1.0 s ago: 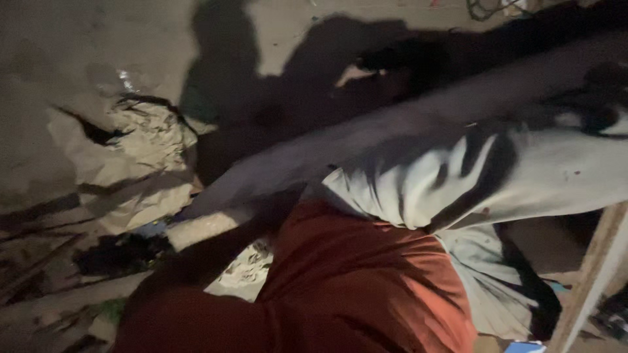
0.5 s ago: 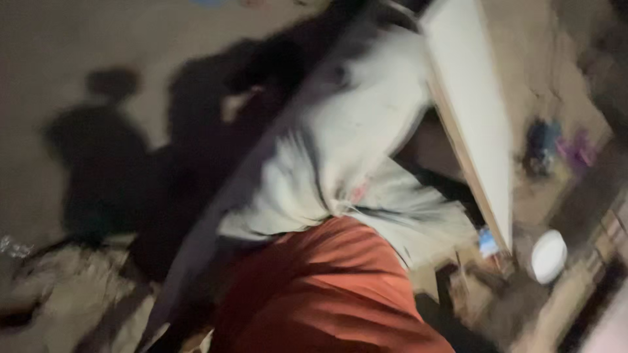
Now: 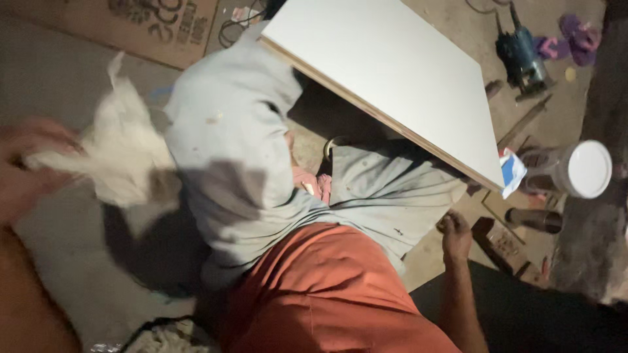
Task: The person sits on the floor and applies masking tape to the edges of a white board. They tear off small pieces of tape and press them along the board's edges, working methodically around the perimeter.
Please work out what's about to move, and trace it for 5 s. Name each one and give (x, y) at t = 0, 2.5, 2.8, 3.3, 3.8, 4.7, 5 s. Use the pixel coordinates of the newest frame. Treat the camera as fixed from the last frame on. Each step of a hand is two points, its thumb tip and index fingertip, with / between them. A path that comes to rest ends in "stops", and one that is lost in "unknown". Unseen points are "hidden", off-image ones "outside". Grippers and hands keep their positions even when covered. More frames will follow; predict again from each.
masking tape roll: (329, 149) hidden hidden hidden (313, 151) (332, 169) (329, 166)
crumpled cream rag: (123, 145) (184, 26) (281, 153) (298, 158) stops
left hand: (96, 168)/(95, 154) outside (300, 149)/(305, 132) (297, 165)/(298, 162) (315, 152)/(310, 136) (344, 193)/(341, 182) (339, 188)/(336, 179)
right hand: (448, 215)/(446, 208) (408, 211)/(412, 205) (427, 213)/(429, 206) (316, 122)/(325, 105) (328, 163)/(340, 161) (364, 171)/(366, 164) (372, 168)/(374, 165)

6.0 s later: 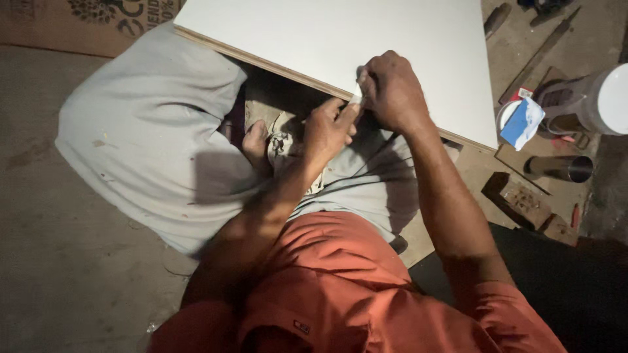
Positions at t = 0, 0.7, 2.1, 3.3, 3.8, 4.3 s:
masking tape roll: (345, 116) (353, 115) (324, 114) (325, 111) (321, 104) (290, 98)
left hand: (356, 107)/(357, 105) (357, 110)/(361, 112) (328, 118)/(319, 87) (321, 89)/(324, 91) (305, 80)/(311, 78) (291, 100)/(276, 68)
right hand: (364, 74)/(369, 71) (365, 80)/(371, 72) (326, 101)/(332, 93) (316, 89)/(318, 64) (316, 83)/(316, 62) (293, 81)/(296, 76)

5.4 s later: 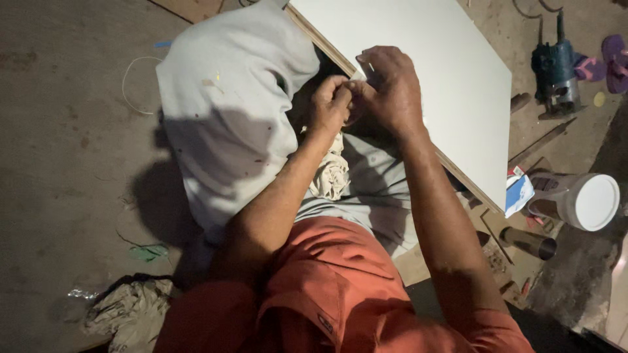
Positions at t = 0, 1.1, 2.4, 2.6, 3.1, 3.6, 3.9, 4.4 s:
white laminated board: (417, 78) (417, 78) (417, 78) (417, 78) (430, 66) (448, 70) stops
masking tape roll: (351, 110) (327, 75) (313, 73) (309, 71) (344, 89) (358, 99) (363, 99) (355, 106)
left hand: (349, 88)/(354, 86) (328, 81)/(323, 52) (313, 52)/(318, 64) (307, 49)/(314, 49) (342, 70)/(348, 83) (365, 82)/(363, 81) (365, 80)/(366, 83) (342, 80)/(336, 70)
right hand: (354, 85)/(363, 60) (343, 77)/(345, 52) (323, 27)/(338, 20) (323, 45)/(320, 20) (364, 82)/(352, 41) (356, 89)/(363, 42) (369, 90)/(371, 48) (359, 79)/(359, 50)

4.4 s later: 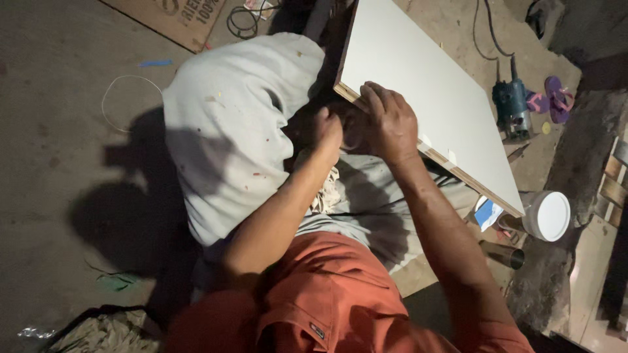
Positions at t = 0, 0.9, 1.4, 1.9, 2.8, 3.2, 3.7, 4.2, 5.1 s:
white laminated board: (427, 100) (428, 107) (429, 102) (431, 103) (429, 105) (430, 106) (430, 104) (439, 113) (422, 109)
masking tape roll: (349, 132) (337, 107) (342, 115) (337, 132) (336, 117) (340, 122) (335, 124) (313, 135) hidden
left hand: (339, 110)/(332, 100) (343, 104)/(337, 98) (342, 106)/(345, 113) (336, 125)/(339, 115) (341, 115)/(331, 101) (340, 109)/(343, 117) (336, 114)/(339, 114) (313, 118)/(317, 121) (306, 99)/(320, 91)
right hand: (362, 111)/(364, 87) (356, 86)/(358, 90) (358, 84)/(364, 72) (368, 110)/(363, 79) (360, 93)/(362, 93) (349, 84)/(362, 77) (350, 128)/(347, 97) (333, 120)/(338, 99) (310, 108)/(314, 101)

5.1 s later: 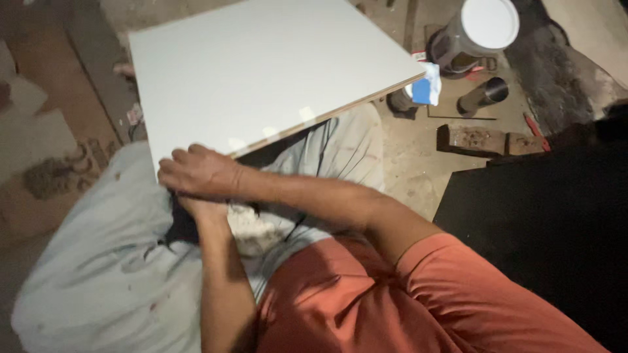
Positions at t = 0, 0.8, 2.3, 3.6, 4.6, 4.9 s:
white laminated board: (265, 78) (249, 71) (232, 113) stops
masking tape roll: hidden (179, 179) (289, 190) (295, 174) (307, 180) (304, 189)
left hand: (189, 166)/(193, 149) (150, 151)/(146, 146) (292, 197)/(272, 172) (291, 161)/(298, 171) (289, 157)/(289, 162) (306, 194)/(305, 175)
right hand: (181, 183)/(176, 176) (297, 116)/(280, 101) (295, 183)/(296, 179) (304, 150)/(283, 140) (294, 156)/(284, 141) (309, 162)/(303, 141)

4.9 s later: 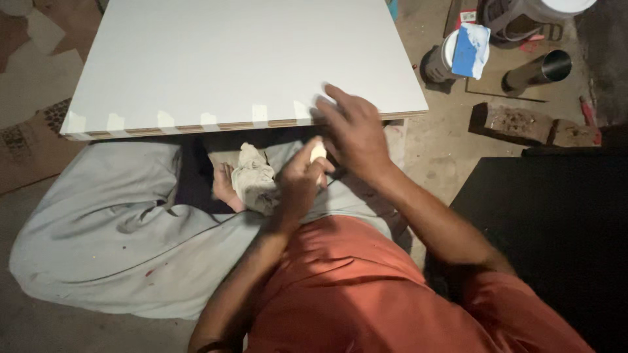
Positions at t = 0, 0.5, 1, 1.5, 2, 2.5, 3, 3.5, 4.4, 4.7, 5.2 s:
white laminated board: (245, 57) (245, 57) (245, 57) (245, 57) (248, 43) (242, 43) (235, 43) (241, 66) (218, 68) stops
masking tape roll: (318, 157) (338, 162) (339, 154) (340, 152) (354, 123) (317, 128) (321, 129) (316, 135) (325, 155) (348, 163) (339, 156)
left hand: (319, 162)/(320, 142) (343, 169)/(331, 138) (339, 126)/(347, 135) (341, 131)/(347, 152) (354, 112)/(360, 116) (325, 113)/(325, 103) (318, 115)/(322, 116) (312, 121)/(318, 132) (331, 162)/(327, 137) (352, 169)/(350, 137) (341, 127)/(343, 138)
right hand: (326, 129)/(321, 105) (347, 151)/(349, 147) (335, 109)/(341, 105) (355, 131)/(339, 111) (370, 113)/(351, 94) (352, 127)/(330, 106) (318, 134)/(314, 101) (317, 123)/(307, 101) (337, 155)/(340, 134) (353, 152)/(354, 149) (340, 111)/(345, 107)

